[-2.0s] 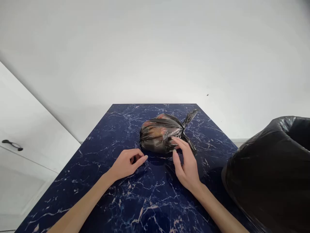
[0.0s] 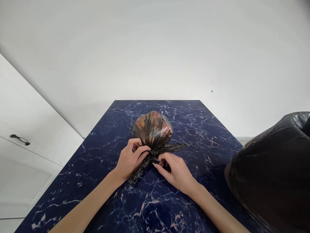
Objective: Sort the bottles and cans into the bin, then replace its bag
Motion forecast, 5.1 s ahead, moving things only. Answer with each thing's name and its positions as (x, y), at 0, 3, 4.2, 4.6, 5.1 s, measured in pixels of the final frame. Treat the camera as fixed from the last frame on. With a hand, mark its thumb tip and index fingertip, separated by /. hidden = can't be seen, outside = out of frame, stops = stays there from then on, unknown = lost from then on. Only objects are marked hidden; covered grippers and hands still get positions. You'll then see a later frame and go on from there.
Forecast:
black plastic bag: (153, 134) (146, 147) (133, 151) (134, 148) (134, 159)
right hand: (156, 165)/(159, 165) (172, 148)/(174, 155) (158, 158)/(163, 164) (156, 161)/(160, 167) (142, 197)/(137, 192)

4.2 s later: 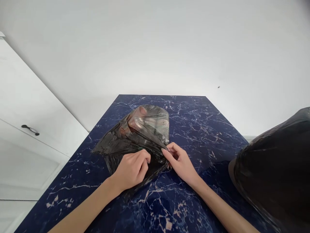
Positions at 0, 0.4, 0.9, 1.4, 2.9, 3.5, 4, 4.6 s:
black plastic bag: (138, 141) (139, 139) (138, 150) (142, 149) (148, 144) (154, 142) stops
clear plastic bottle with teal cap: hidden hidden hidden hidden (94, 130) (72, 134) (87, 127) (81, 127)
left hand: (146, 160)/(150, 165) (131, 153)/(130, 156) (131, 160)/(132, 155) (138, 159)/(141, 147) (104, 130)/(88, 121) (73, 126)/(55, 122) (106, 131)/(84, 125) (90, 130)/(56, 124)
right hand: (163, 149)/(167, 156) (160, 151)/(165, 158) (147, 183)/(143, 178) (182, 135)/(183, 130) (190, 133)/(191, 136) (201, 133)/(202, 135) (200, 133)/(200, 135) (198, 133)/(199, 135)

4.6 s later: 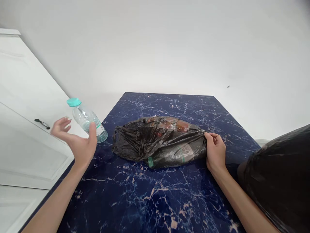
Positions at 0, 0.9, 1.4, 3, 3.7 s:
black plastic bag: (157, 142) (153, 147) stops
clear plastic bottle with teal cap: (173, 155) (173, 155) (171, 158) (53, 144) (65, 143)
left hand: (97, 126)/(66, 119) (144, 174)/(131, 186) (150, 167)/(150, 160) (21, 120)/(28, 120) (72, 134)/(36, 125)
right hand: (205, 132)/(205, 135) (200, 133)/(201, 136) (198, 133)/(199, 136) (203, 134)/(203, 136) (202, 134)/(202, 136)

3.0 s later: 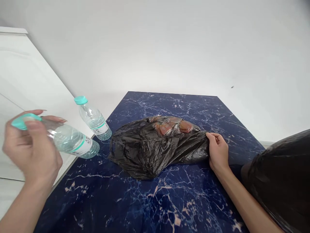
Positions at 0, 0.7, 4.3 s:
clear plastic bottle with teal cap: (65, 138) (75, 137) (66, 133)
left hand: (34, 115)/(39, 116) (79, 130)/(46, 121) (95, 169)/(96, 152)

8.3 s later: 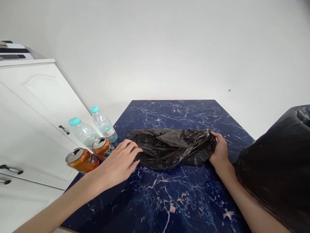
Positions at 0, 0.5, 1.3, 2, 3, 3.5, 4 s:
black plastic bag: (169, 148) (168, 148) (164, 146) (168, 157) (162, 173) stops
right hand: (210, 133)/(209, 133) (207, 132)/(206, 133) (192, 146)/(200, 138) (205, 182)/(216, 163) unknown

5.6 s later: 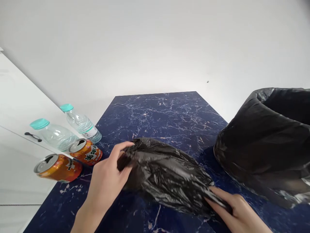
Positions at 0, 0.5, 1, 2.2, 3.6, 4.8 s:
black plastic bag: (167, 175) (162, 165) (158, 158) (151, 146) (158, 139) (166, 157)
left hand: (129, 162)/(132, 146) (169, 172)/(171, 152) (152, 153)/(154, 139) (138, 144)/(142, 136) (139, 144)/(139, 146) unknown

